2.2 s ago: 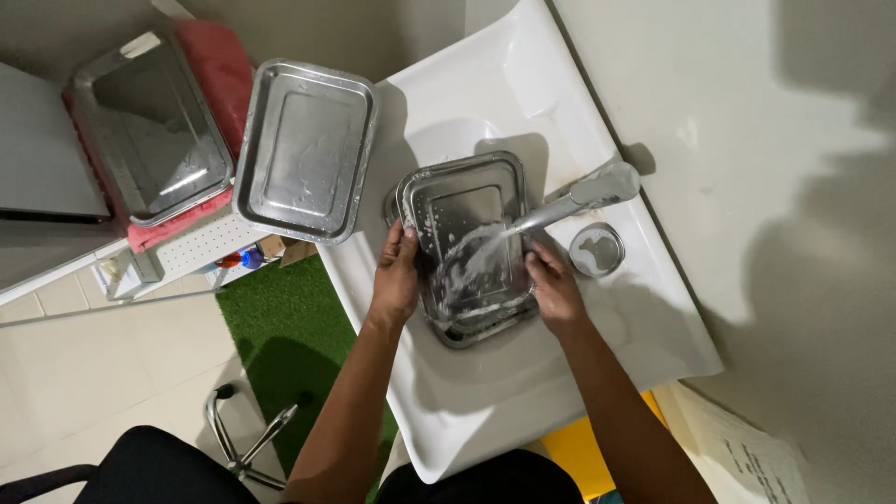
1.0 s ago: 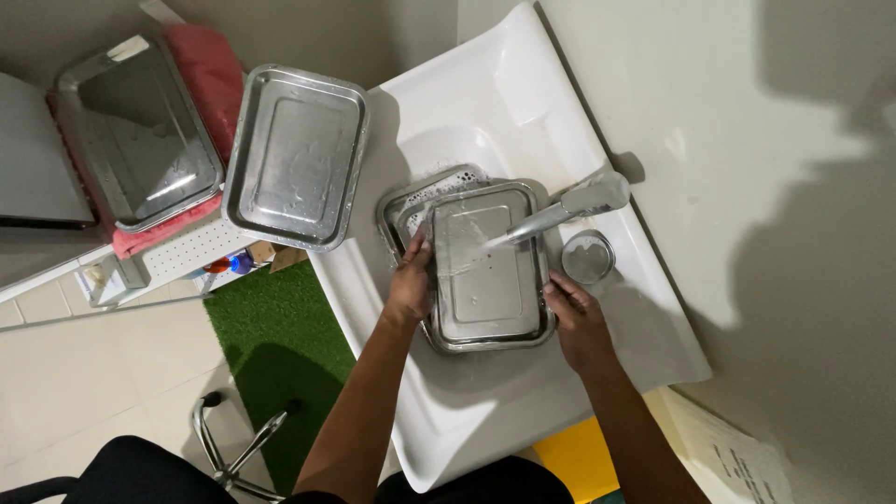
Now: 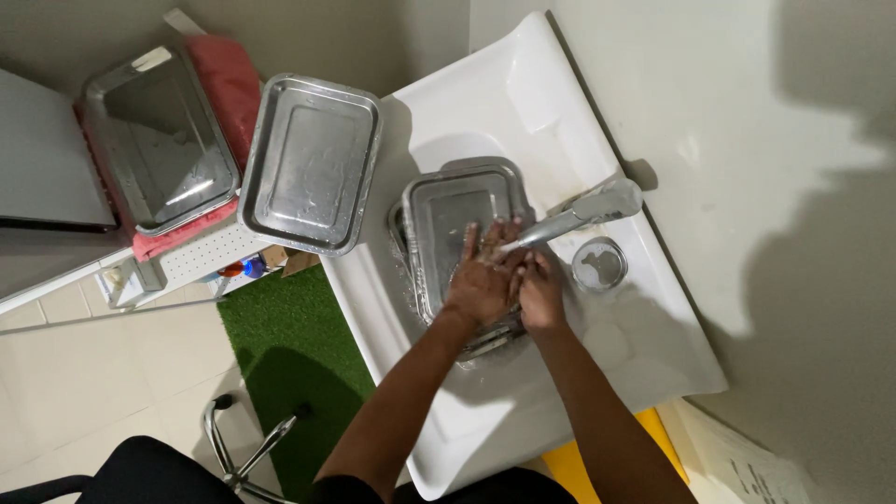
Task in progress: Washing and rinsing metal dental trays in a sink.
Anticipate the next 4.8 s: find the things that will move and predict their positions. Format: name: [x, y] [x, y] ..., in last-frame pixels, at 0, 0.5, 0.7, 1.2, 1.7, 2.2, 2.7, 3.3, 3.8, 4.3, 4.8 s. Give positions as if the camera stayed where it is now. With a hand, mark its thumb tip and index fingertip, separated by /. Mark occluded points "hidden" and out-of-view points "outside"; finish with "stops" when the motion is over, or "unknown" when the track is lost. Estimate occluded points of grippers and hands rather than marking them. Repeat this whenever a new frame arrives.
small steel tray: [463, 245] [474, 261] [477, 274] [478, 273] [464, 268] [462, 276] [460, 263] [453, 259] [425, 252] [422, 282] [470, 313]
left hand: [527, 270]/[533, 236] [531, 291]/[522, 250] [500, 234]/[474, 194] [462, 238]/[430, 204] [421, 261]/[437, 280] [413, 264]/[431, 283] [397, 256]/[413, 278] [399, 261]/[396, 249] [357, 262]/[386, 251] [369, 256]/[424, 271] [414, 254]/[429, 248]
right hand: [526, 257]/[517, 254] [541, 266]/[530, 267] [539, 273]/[528, 280] [542, 272]/[531, 284] [471, 266]/[488, 227] [453, 262]/[454, 218] [518, 250]/[519, 235] [519, 274]/[515, 256] [505, 270]/[498, 258] [513, 271]/[507, 275] [538, 301]/[529, 271]

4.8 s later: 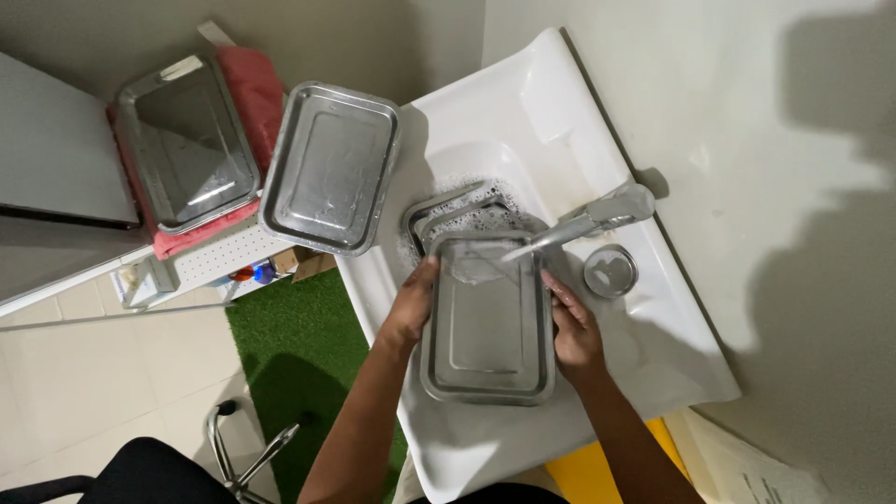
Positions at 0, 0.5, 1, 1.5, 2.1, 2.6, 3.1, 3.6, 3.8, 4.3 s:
small steel tray: [487, 318] [500, 297] [514, 273] [488, 269] [451, 222] [453, 219] [343, 166] [332, 163] stops
small steel tray: [462, 224] [462, 224] [462, 224] [462, 224] [462, 224] [462, 224] [462, 224] [462, 224] [462, 224] [450, 250]
larger steel tray: [434, 213] [434, 213] [434, 213] [434, 213] [434, 213] [434, 213] [434, 213] [434, 213] [434, 213] [466, 267]
left hand: [433, 258]/[447, 253] [493, 264]/[469, 224] [498, 311]/[499, 269] [445, 293]/[429, 256] [390, 300]/[379, 270] [392, 295]/[371, 259] [281, 181]/[268, 157] [286, 171]/[256, 141] [407, 239]/[410, 239] [452, 301]/[424, 280]
right hand: [555, 308]/[547, 278] [553, 317]/[545, 295] [560, 282]/[553, 268] [540, 266]/[537, 247] [512, 237]/[491, 248] [477, 256]/[470, 255] [384, 217]/[393, 199] [382, 210]/[396, 177] [469, 236]/[477, 221] [514, 266]/[534, 256]

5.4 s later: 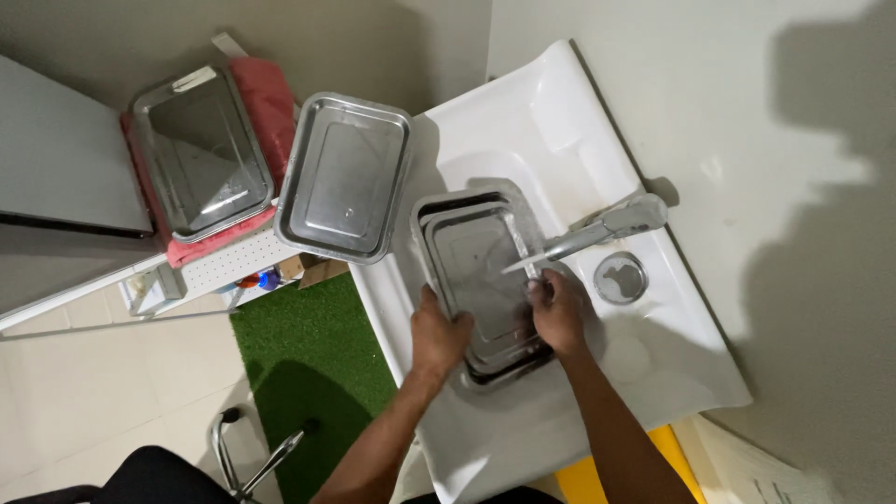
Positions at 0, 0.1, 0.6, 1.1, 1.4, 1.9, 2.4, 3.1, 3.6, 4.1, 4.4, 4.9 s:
small steel tray: [483, 284] [485, 277] [492, 273] [495, 277] [493, 277] [486, 271] [496, 276] [506, 251] [502, 280] [486, 249] [511, 256] [495, 274]
larger steel tray: [483, 290] [485, 281] [489, 276] [519, 337] stops
left hand: [462, 316]/[427, 288] [457, 306]/[426, 285] [467, 308]/[444, 300] [470, 311]/[456, 275] [481, 304]/[450, 272] [485, 303]/[454, 271] [470, 295]/[459, 274] [465, 277]/[460, 261] [453, 299]/[447, 279] [445, 278]/[433, 247] [464, 281]/[455, 254] [452, 301]/[428, 272]
right hand: [532, 283]/[540, 274] [536, 282]/[546, 271] [539, 284]/[548, 265] [536, 285]/[548, 260] [545, 279]/[553, 264] [547, 288]/[552, 275] [547, 290]/[546, 277] [554, 273]/[554, 258] [552, 294]/[550, 272] [546, 279]/[545, 266] [562, 291]/[563, 268] [555, 288]/[553, 275]

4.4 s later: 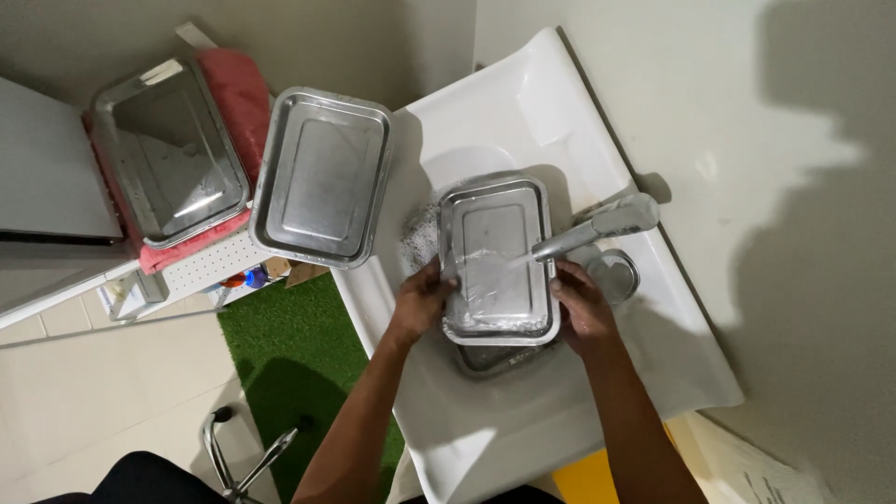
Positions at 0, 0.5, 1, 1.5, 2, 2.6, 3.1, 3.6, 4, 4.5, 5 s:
small steel tray: [498, 260] [482, 278] [473, 253] [465, 277] [449, 280] [486, 296] [480, 287] [493, 292] [497, 297] [493, 290] [491, 260]
left hand: [454, 281]/[444, 253] [441, 303]/[417, 273] [443, 300]/[425, 256] [438, 302]/[418, 263] [414, 306]/[399, 272] [476, 307]/[461, 264] [459, 296]/[485, 274] [446, 289]/[452, 264] [450, 294]/[446, 262] [447, 292]/[430, 261] [447, 272]/[432, 231]
right hand: [553, 290]/[554, 267] [547, 286]/[544, 272] [533, 271]/[531, 259] [517, 258]/[507, 265] [509, 206]/[495, 209] [535, 307]/[529, 288] [500, 316]/[493, 281] [548, 303]/[545, 282] [554, 302]/[552, 284] [553, 302]/[550, 282] [550, 279]/[551, 256]

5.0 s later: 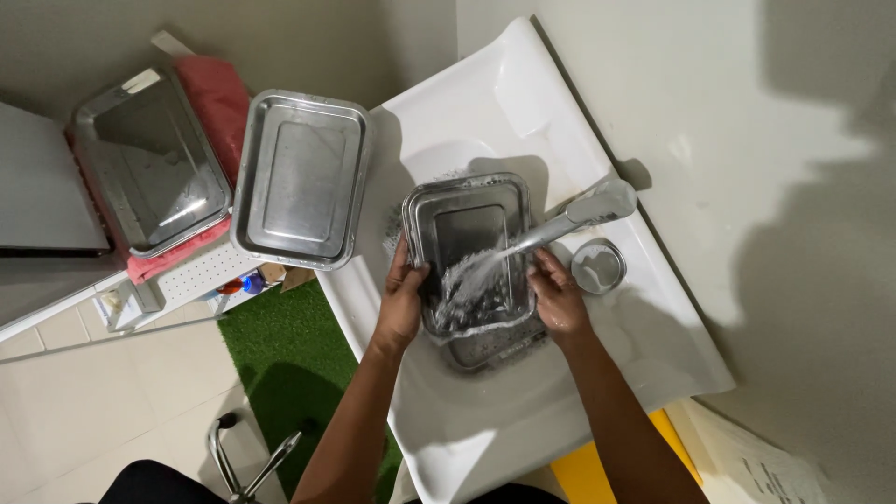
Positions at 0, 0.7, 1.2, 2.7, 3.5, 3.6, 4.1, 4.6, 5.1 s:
small steel tray: [472, 256] [466, 279] [493, 280] [402, 253] [378, 252] [393, 242] [440, 283] [478, 224] [447, 258]
left hand: [425, 269]/[410, 229] [418, 271]/[404, 240] [454, 276]/[431, 242] [344, 304]/[310, 270] [308, 318]/[292, 270] [324, 300]/[301, 261] [400, 332]/[400, 326] [433, 295]/[426, 273] [410, 343]/[411, 325]
right hand: [533, 273]/[534, 251] [527, 287]/[521, 266] [549, 293]/[547, 273] [492, 256]/[482, 224] [519, 262]/[499, 207] [511, 258]/[490, 210] [496, 267]/[489, 251] [529, 242]/[529, 227] [506, 257]/[502, 248]

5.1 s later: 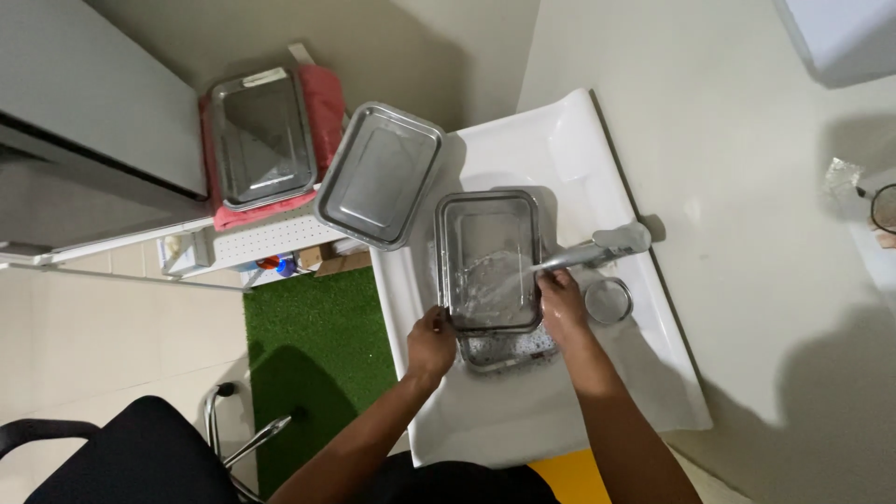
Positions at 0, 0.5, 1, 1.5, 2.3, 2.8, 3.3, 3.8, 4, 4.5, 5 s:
small steel tray: [489, 262] [484, 266] [469, 309] [442, 286] [392, 173] stops
larger steel tray: [504, 350] [504, 350] [504, 350] [504, 350] [504, 350] [493, 285] [490, 298] [462, 271] [463, 263] [487, 270] [503, 273]
left hand: [443, 323]/[446, 309] [431, 335]/[427, 312] [426, 315]/[446, 310] [381, 259]/[381, 226] [353, 154]/[353, 131] [477, 321]/[463, 312] [470, 315]/[453, 304] [434, 303]/[428, 287] [432, 296]/[427, 275] [454, 301]/[446, 281] [466, 309]/[449, 294]
right hand: [540, 273]/[537, 264] [532, 283]/[530, 265] [543, 311]/[536, 302] [506, 277]/[500, 261] [437, 199]/[449, 181] [534, 298]/[554, 287] [527, 308]/[534, 309] [522, 292]/[519, 287] [526, 284]/[521, 280] [530, 286]/[533, 282] [546, 293]/[555, 278]

